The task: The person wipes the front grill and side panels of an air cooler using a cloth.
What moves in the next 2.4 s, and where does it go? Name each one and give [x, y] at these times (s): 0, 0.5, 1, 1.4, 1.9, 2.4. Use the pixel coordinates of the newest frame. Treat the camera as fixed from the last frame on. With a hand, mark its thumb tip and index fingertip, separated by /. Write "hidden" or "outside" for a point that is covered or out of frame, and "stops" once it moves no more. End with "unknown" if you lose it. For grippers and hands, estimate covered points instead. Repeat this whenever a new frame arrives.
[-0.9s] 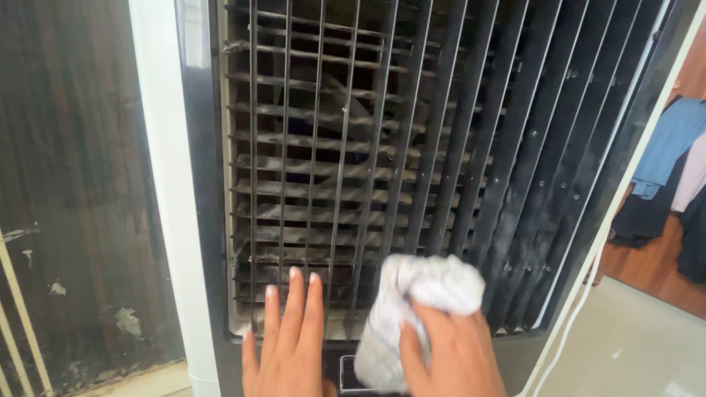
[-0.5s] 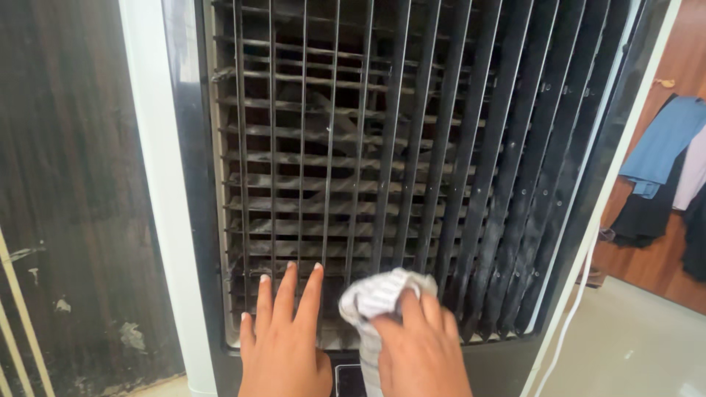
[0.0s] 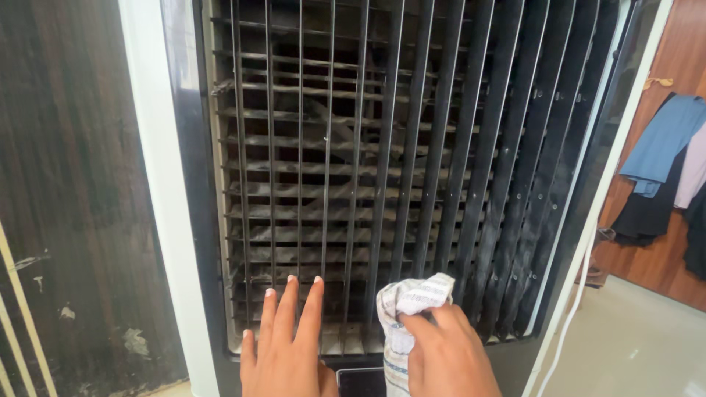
white striped cloth: [408, 314] [409, 298] [358, 288] [347, 270] [350, 243] [350, 242]
left hand: [308, 372]/[315, 273] [305, 364]/[316, 266] [291, 316]/[305, 223] [279, 291]/[297, 221] [279, 301]/[290, 273] [289, 256]/[291, 205]
right hand: [422, 344]/[404, 312] [415, 323]/[409, 292] [348, 335]/[351, 291] [329, 312]/[331, 280] [335, 282]/[329, 258] [336, 285]/[327, 244]

